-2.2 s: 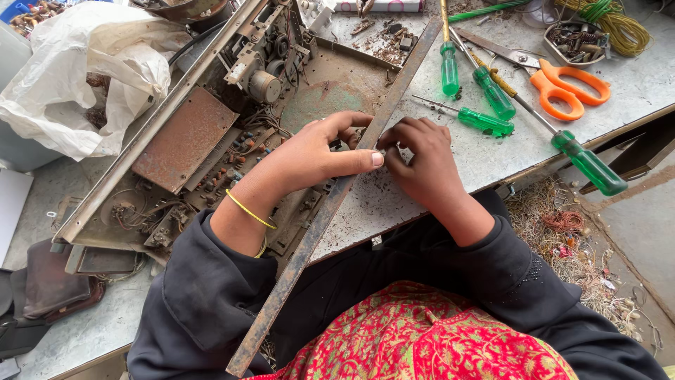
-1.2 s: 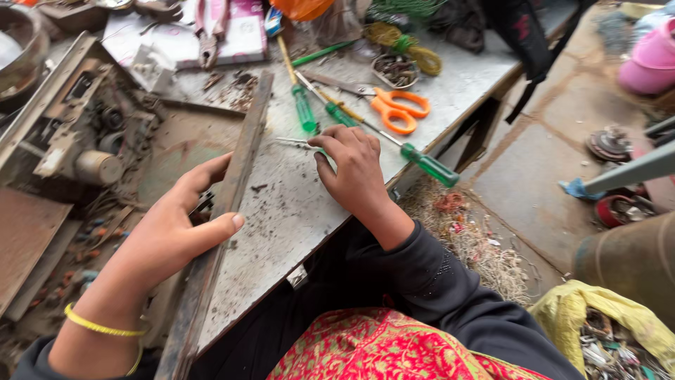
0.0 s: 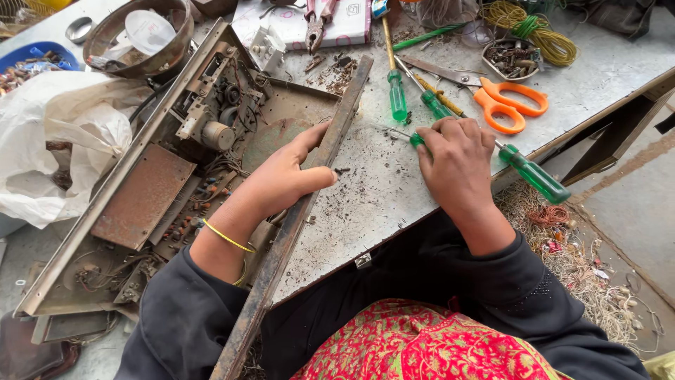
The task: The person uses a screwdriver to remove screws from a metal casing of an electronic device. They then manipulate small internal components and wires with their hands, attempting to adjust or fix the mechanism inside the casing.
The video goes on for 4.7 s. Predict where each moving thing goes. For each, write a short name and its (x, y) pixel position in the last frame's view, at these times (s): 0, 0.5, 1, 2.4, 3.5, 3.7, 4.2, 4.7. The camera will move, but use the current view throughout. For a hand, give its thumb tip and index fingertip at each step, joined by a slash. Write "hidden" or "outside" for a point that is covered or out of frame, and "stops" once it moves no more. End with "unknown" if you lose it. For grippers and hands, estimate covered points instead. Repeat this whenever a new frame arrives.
small green-handled screwdriver: (420, 140) (401, 169) (390, 163) (388, 157) (368, 150) (385, 160) (377, 158) (370, 154)
right hand: (418, 149)/(418, 132) (395, 168)/(407, 147) (395, 165)/(389, 157) (382, 166)/(375, 146) (383, 166)/(371, 145) (371, 164)/(384, 139) (383, 168)/(375, 147) (378, 166)/(375, 148)

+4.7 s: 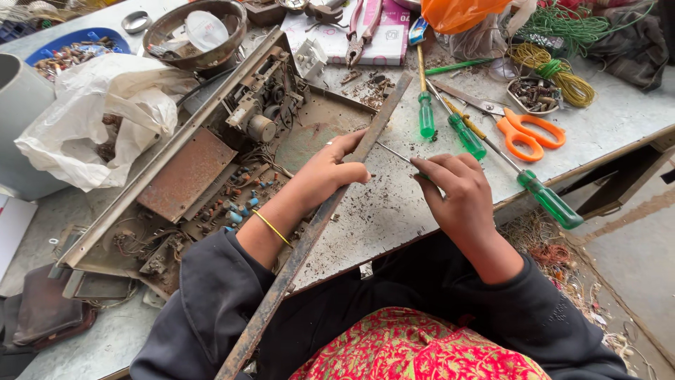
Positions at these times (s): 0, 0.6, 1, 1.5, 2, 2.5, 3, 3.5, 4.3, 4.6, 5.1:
small green-handled screwdriver: (413, 165) (429, 169) (431, 171) (436, 166) (422, 140) (451, 158) (431, 175) stops
right hand: (417, 178)/(416, 160) (424, 179)/(428, 161) (428, 176)/(430, 163) (436, 170)/(432, 158) (399, 152)/(404, 148) (451, 162)/(458, 157) (440, 180)/(435, 176) (437, 182)/(436, 171) (433, 177)/(434, 162) (432, 177)/(432, 161) (428, 179)/(429, 161)

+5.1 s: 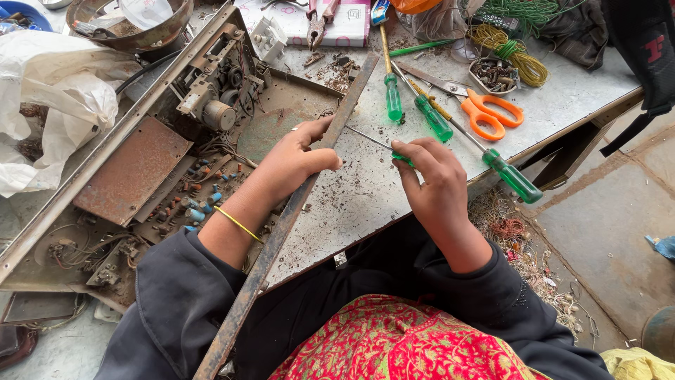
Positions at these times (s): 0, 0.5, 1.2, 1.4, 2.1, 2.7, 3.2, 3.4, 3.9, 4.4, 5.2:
small green-handled screwdriver: (399, 156) (399, 158) (399, 158) (399, 163) (398, 158) (400, 159) (399, 158) (398, 158) (396, 157) (389, 156) (384, 152)
left hand: (337, 163)/(337, 121) (339, 163)/(337, 126) (338, 162)/(336, 125) (337, 162)/(332, 122) (343, 161)/(343, 116) (342, 160)/(342, 116) (343, 159)/(344, 120) (343, 159)/(344, 120) (341, 161)/(346, 135) (339, 161)/(345, 149) (339, 161)/(344, 140)
right hand: (396, 160)/(397, 142) (396, 165)/(397, 149) (394, 162)/(397, 146) (393, 169)/(395, 154) (393, 164)/(390, 151) stops

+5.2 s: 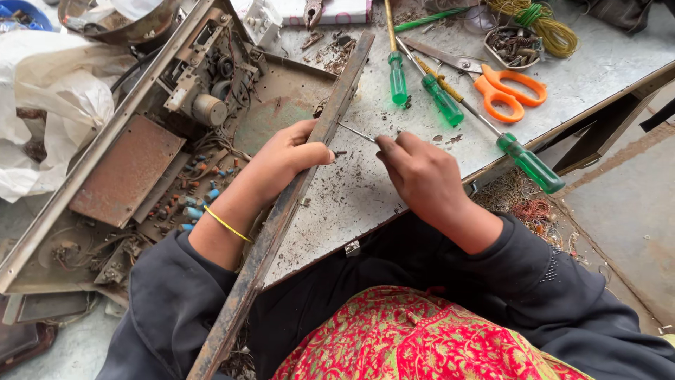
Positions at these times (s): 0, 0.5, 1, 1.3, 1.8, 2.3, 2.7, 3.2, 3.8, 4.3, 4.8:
small green-handled screwdriver: (378, 142) (375, 141) (384, 142) (375, 136) (376, 138) (386, 145) (404, 141) (408, 138) (408, 143) (409, 139) (454, 132)
left hand: (326, 155)/(335, 131) (326, 155)/(341, 129) (330, 156)/(343, 122) (327, 154)/(344, 125) (325, 155)/(342, 129) (325, 155)/(339, 127) (307, 154)/(312, 137) (302, 148)/(307, 136) (297, 148)/(299, 131) stops
right hand: (380, 160)/(381, 141) (381, 154)/(374, 139) (389, 145)/(381, 144) (387, 146)/(379, 133) (381, 145)/(380, 132) (385, 152)/(387, 138) (395, 156)/(389, 142) (389, 143)/(393, 135) (381, 151)/(386, 129) (397, 145)/(386, 130) (359, 137)/(366, 118)

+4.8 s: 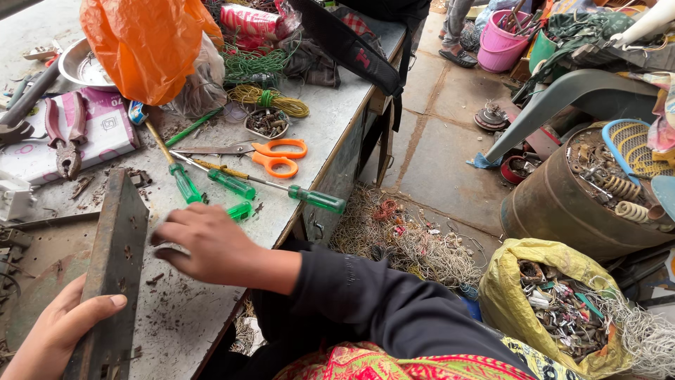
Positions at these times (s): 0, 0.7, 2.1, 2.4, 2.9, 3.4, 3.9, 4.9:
left hand: (115, 300)/(115, 281) (110, 302)/(109, 261) (118, 299)/(117, 264) (119, 297)/(122, 262) (123, 297)/(129, 261) (125, 303)/(128, 262) (123, 302)/(127, 262) (131, 295)/(135, 254)
right hand: (162, 260)/(162, 241) (127, 255)/(136, 244) (130, 255)/(139, 247) (130, 251)/(137, 239) (133, 249)/(139, 243) (132, 258)/(140, 245) (133, 250)/(140, 241) (134, 253)/(143, 242)

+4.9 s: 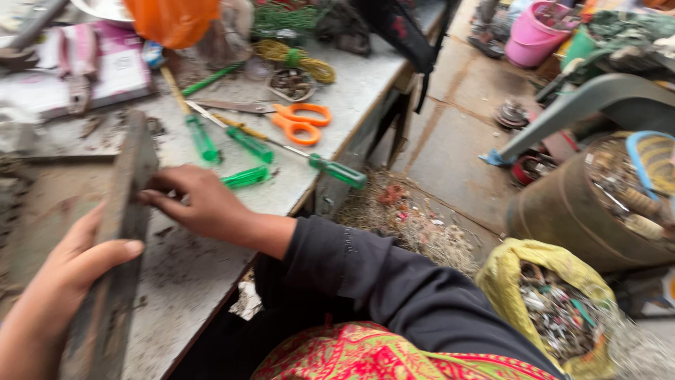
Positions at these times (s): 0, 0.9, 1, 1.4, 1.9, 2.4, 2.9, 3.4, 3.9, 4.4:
left hand: (133, 244)/(139, 202) (146, 240)/(132, 191) (140, 245)/(140, 195) (138, 242)/(138, 199) (140, 244)/(144, 202) (134, 243)/(118, 197) (136, 244)/(124, 195) (136, 245)/(120, 193) stops
right hand: (140, 200)/(150, 190) (157, 194)/(156, 195) (168, 205)/(156, 185) (148, 193)/(151, 186) (145, 197)/(150, 193) (146, 197)/(149, 191) (144, 196)/(143, 195) (142, 199)/(148, 192) (140, 197)/(144, 194) (140, 205)/(148, 195)

